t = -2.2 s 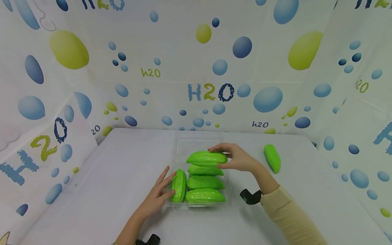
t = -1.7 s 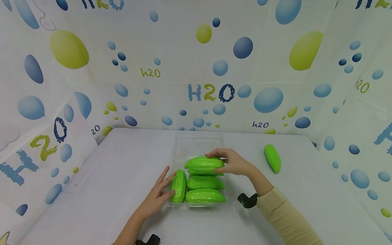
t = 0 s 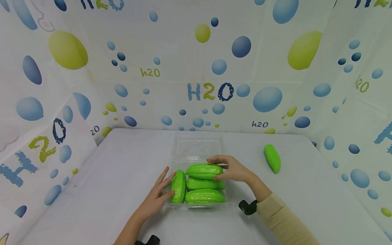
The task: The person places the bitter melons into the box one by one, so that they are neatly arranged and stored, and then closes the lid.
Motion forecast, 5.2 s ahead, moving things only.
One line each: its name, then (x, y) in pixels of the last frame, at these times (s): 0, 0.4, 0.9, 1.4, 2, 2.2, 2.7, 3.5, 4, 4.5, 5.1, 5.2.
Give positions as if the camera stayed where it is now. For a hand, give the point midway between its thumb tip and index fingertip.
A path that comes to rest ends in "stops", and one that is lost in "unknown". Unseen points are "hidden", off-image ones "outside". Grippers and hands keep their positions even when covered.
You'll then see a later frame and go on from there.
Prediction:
right hand: (205, 170) (207, 164) (213, 158) (225, 153) (240, 149) (246, 148) (256, 148) (266, 150) (267, 152) stops

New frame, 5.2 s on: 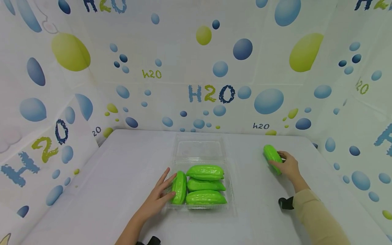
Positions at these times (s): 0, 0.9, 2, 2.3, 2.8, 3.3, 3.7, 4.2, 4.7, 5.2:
green bitter melon: (273, 159) (271, 152) (246, 147) (240, 149) (231, 154) (220, 163) (213, 168) (208, 174) (205, 181) (206, 186)
right hand: (269, 156) (267, 150) (244, 149) (238, 151) (229, 156) (217, 164) (210, 169) (206, 175) (203, 181) (203, 187)

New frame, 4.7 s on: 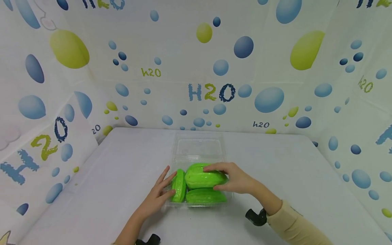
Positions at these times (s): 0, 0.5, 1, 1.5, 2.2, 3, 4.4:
left hand: (172, 181) (172, 181) (172, 181) (172, 181) (172, 181) (173, 179) (171, 147)
right hand: (203, 180) (203, 185) (204, 187) (204, 185) (204, 185) (209, 174) (224, 149)

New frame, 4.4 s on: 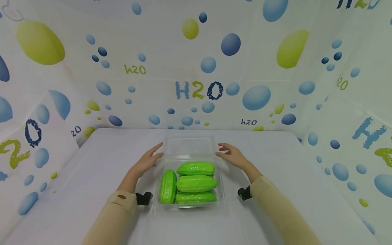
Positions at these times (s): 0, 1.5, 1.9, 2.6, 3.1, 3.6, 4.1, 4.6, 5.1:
clear plastic box lid: (190, 146) (190, 132) (190, 143) (190, 170) (190, 179) (191, 180) (190, 181) stops
left hand: (158, 148) (157, 150) (154, 156) (151, 162) (149, 176) (148, 197) (151, 202) (149, 205) (149, 207)
right hand: (212, 149) (212, 149) (213, 154) (217, 158) (220, 172) (222, 190) (220, 195) (220, 199) (221, 203)

